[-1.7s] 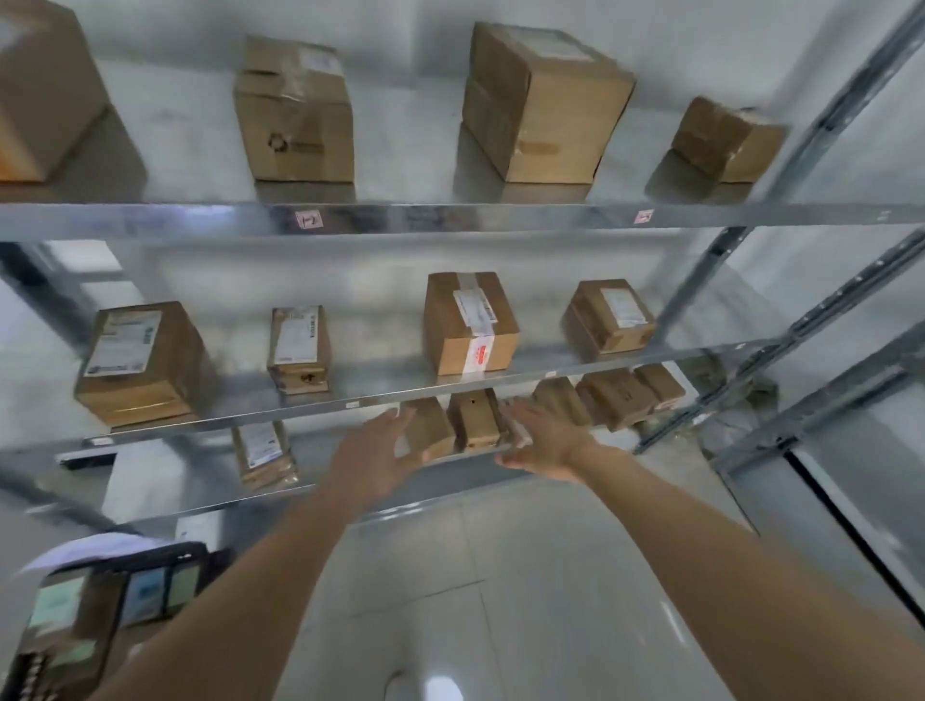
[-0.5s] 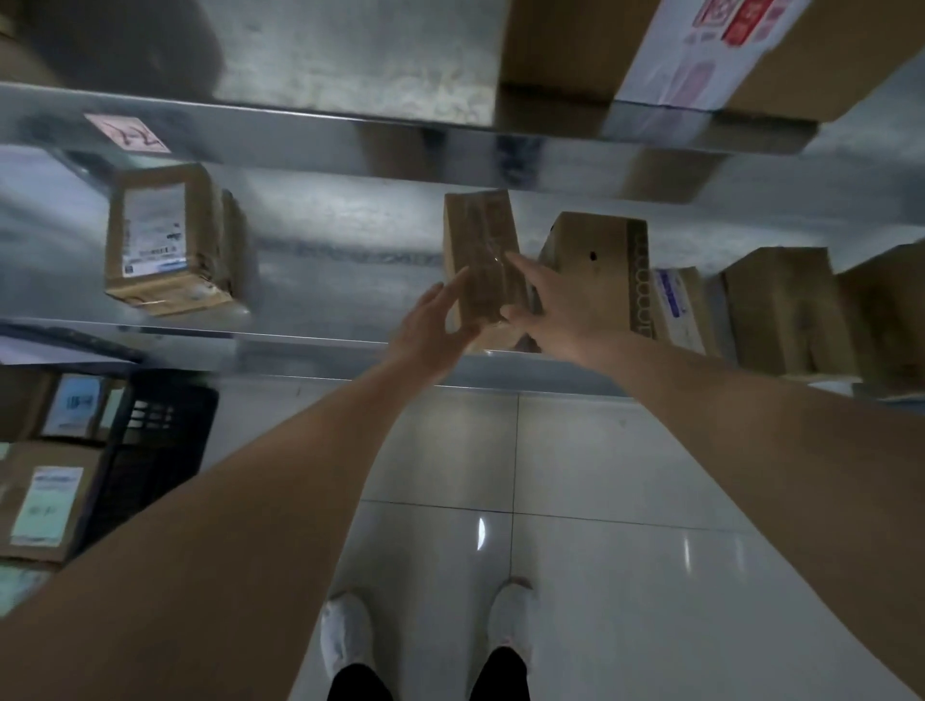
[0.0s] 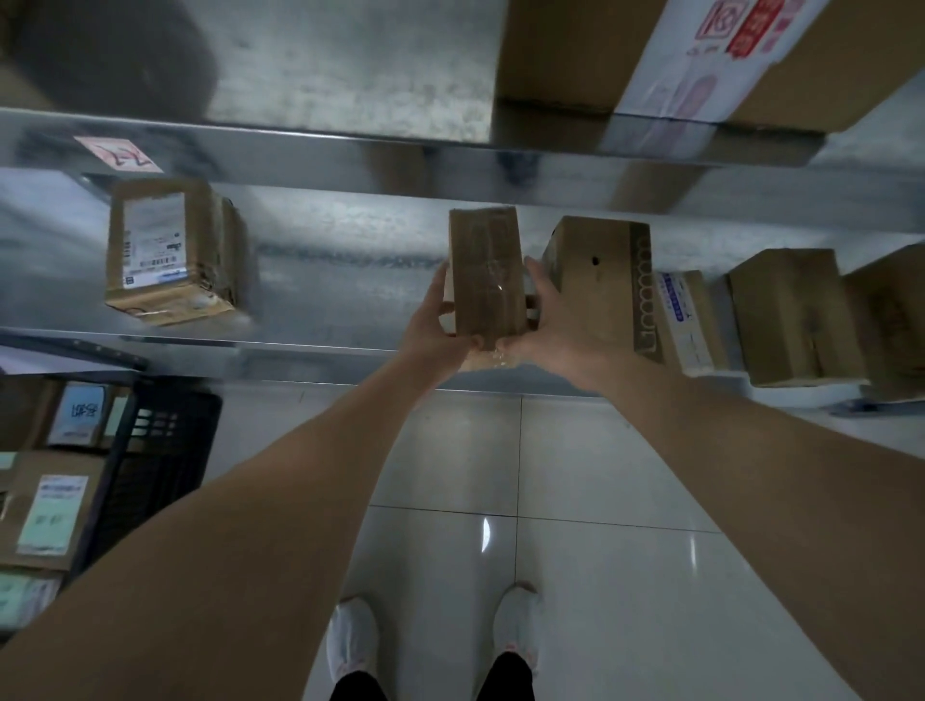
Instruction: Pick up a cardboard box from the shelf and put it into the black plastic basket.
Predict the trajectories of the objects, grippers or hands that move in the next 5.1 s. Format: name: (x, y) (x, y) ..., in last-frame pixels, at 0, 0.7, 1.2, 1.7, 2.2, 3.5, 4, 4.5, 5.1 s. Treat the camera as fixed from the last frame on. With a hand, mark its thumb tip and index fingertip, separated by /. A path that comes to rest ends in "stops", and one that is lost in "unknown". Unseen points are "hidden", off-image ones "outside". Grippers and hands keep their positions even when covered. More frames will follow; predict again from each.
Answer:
narrow taped cardboard box with white label: (487, 280) (436, 329) (433, 304) (426, 309) (441, 284) (432, 278) stops
cardboard box with dark patterned strip and green note: (603, 285) (603, 285) (603, 285) (603, 285) (603, 285) (603, 285) (613, 290) (631, 312) (685, 419)
left hand: (481, 344)/(444, 267) (413, 267)/(408, 263) (408, 346)/(363, 267) (407, 326)/(402, 296) (426, 322)/(406, 266) (584, 334)/(564, 271) (604, 350)/(584, 269) (631, 357)/(594, 279) (702, 402)/(620, 410)
right hand: (492, 352)/(518, 262) (437, 287)/(459, 282) (422, 342)/(476, 248) (428, 326)/(454, 294) (438, 332)/(460, 268) (621, 322)/(640, 276) (630, 333)/(650, 270) (636, 369)/(655, 297) (778, 392)/(757, 371)

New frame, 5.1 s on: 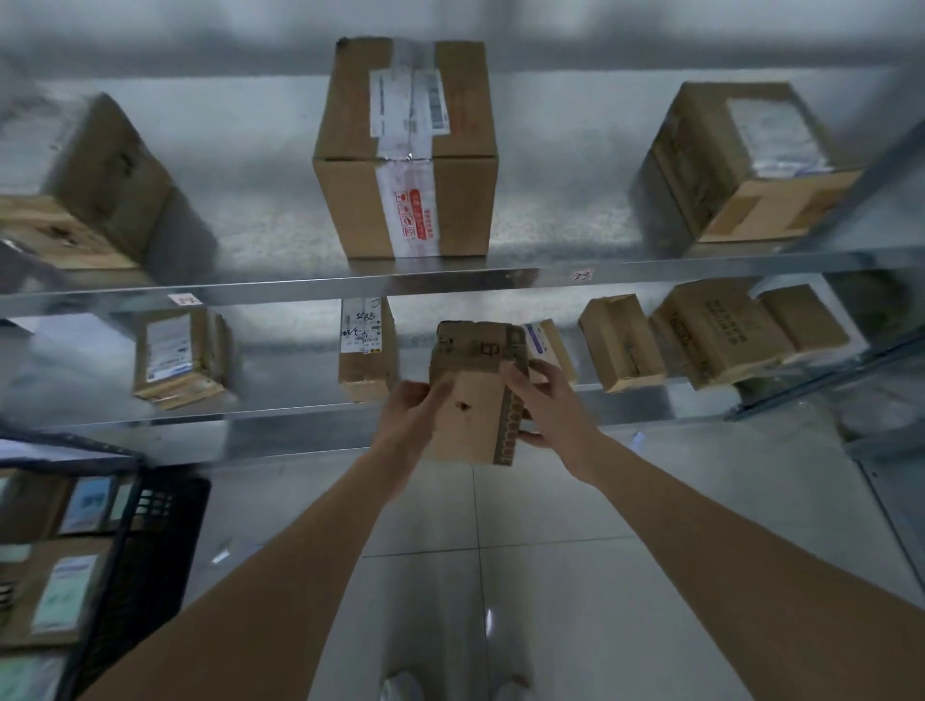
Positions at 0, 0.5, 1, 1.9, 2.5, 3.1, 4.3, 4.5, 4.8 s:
cardboard box with dark patterned strip and green note: (476, 390) (512, 421) (547, 427) hidden hidden outside (59, 504) (55, 506) (18, 511)
left hand: (462, 374)/(447, 393) (489, 479)/(452, 386) (510, 468)/(499, 436) unknown
right hand: (503, 366)/(518, 363) (554, 475)/(564, 373) (609, 476)/(632, 428) unknown

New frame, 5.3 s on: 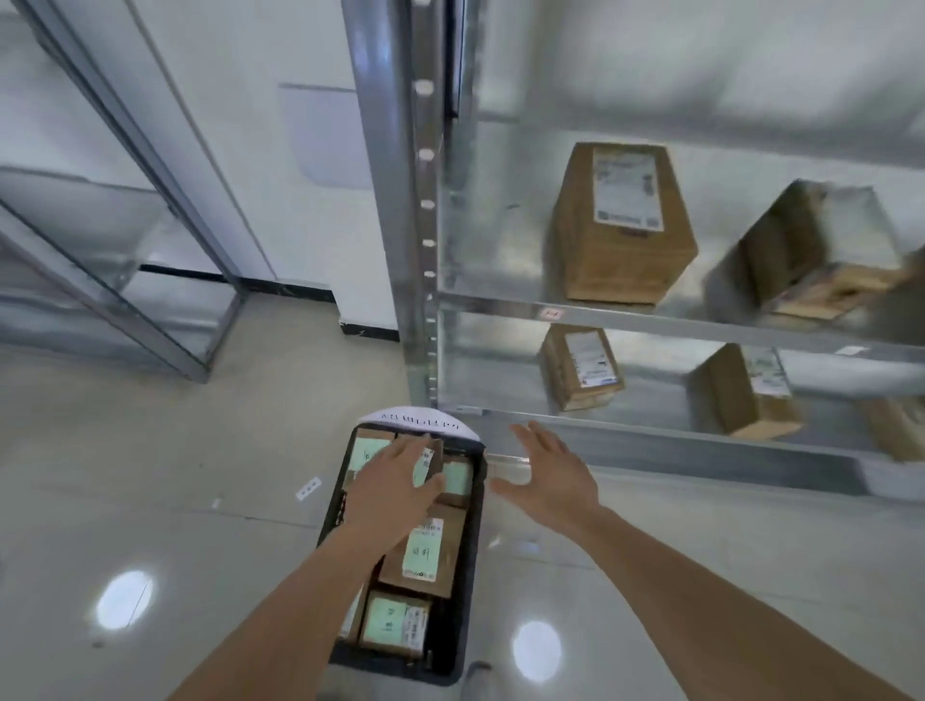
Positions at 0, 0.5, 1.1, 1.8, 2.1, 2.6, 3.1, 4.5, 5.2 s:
small cardboard box with blue-printed tape and white label: (896, 428) (896, 428) (896, 428) (896, 428) (896, 428) (896, 428) (896, 428) outside outside
left hand: (441, 468)/(426, 429) outside/(885, 408) unknown
right hand: (491, 476)/(514, 419) outside unknown

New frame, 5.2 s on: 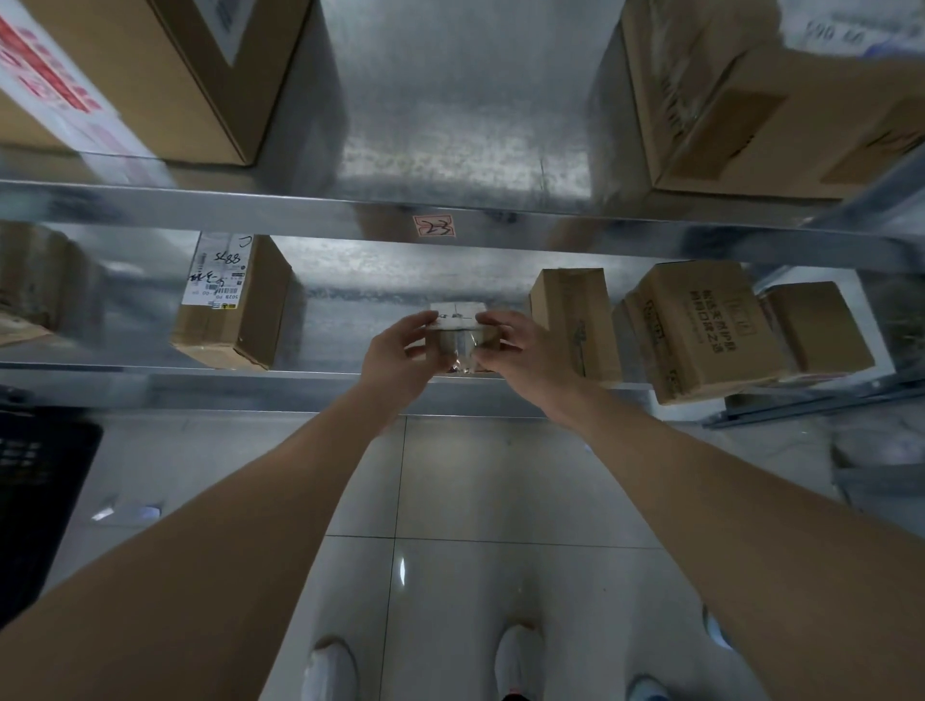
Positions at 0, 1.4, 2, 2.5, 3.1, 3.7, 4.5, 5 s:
small cardboard box with blue-printed tape and white label: (458, 337) (453, 318) stops
oblong taped cardboard box with green note: (577, 322) (577, 322) (577, 325) (596, 342) (588, 516) hidden hidden hidden
left hand: (452, 358)/(437, 314) (495, 332)/(476, 291) (576, 383)/(563, 328) (596, 396)/(575, 328) (584, 549)/(609, 508) unknown
right hand: (472, 356)/(476, 322) (550, 320)/(556, 284) (611, 371)/(608, 328) (605, 396)/(620, 349) (639, 551)/(661, 459) unknown

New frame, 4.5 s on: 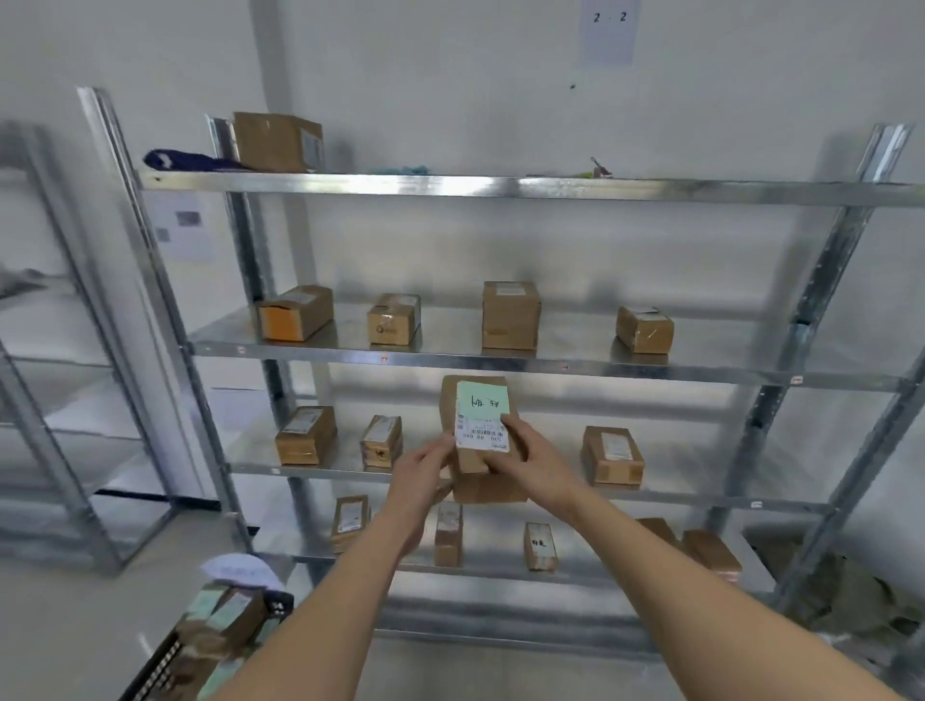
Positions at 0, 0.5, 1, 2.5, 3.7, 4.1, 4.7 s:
oblong taped cardboard box with green note: (483, 438) (115, 471) outside (111, 550) (157, 664) stops
left hand: (456, 434)/(468, 431) (69, 471)/(100, 477) outside (78, 556)/(95, 543) (109, 673)/(118, 665) (124, 643)/(138, 631) (159, 500)/(184, 478)
right hand: (484, 451)/(499, 415) (89, 505)/(178, 433) outside (70, 569)/(133, 547) (130, 690)/(170, 655) (146, 654)/(181, 631) (176, 523)/(218, 500)

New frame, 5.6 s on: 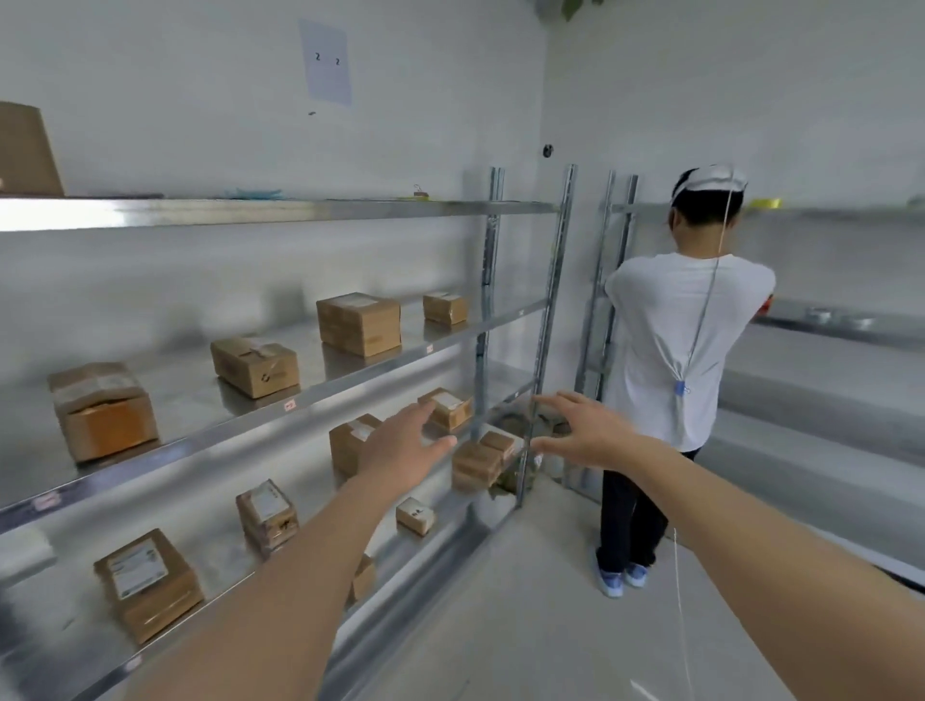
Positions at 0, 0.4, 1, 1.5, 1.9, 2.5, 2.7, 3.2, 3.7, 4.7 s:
left hand: (456, 432)/(436, 394) (511, 378)/(495, 350) (529, 338)/(514, 321) (528, 338)/(510, 326) (515, 361)/(497, 354) (505, 419)/(490, 415) (502, 433)/(486, 428) (499, 461)/(482, 454) (494, 464)/(474, 457) (481, 441)/(478, 457)
right hand: (530, 440)/(536, 393) (561, 385)/(565, 350) (568, 338)/(568, 315) (559, 337)/(550, 320) (541, 361)/(530, 350) (521, 419)/(510, 412) (515, 431)/(504, 425) (499, 455)/(489, 445) (496, 461)/(480, 447) (485, 439)/(482, 442)

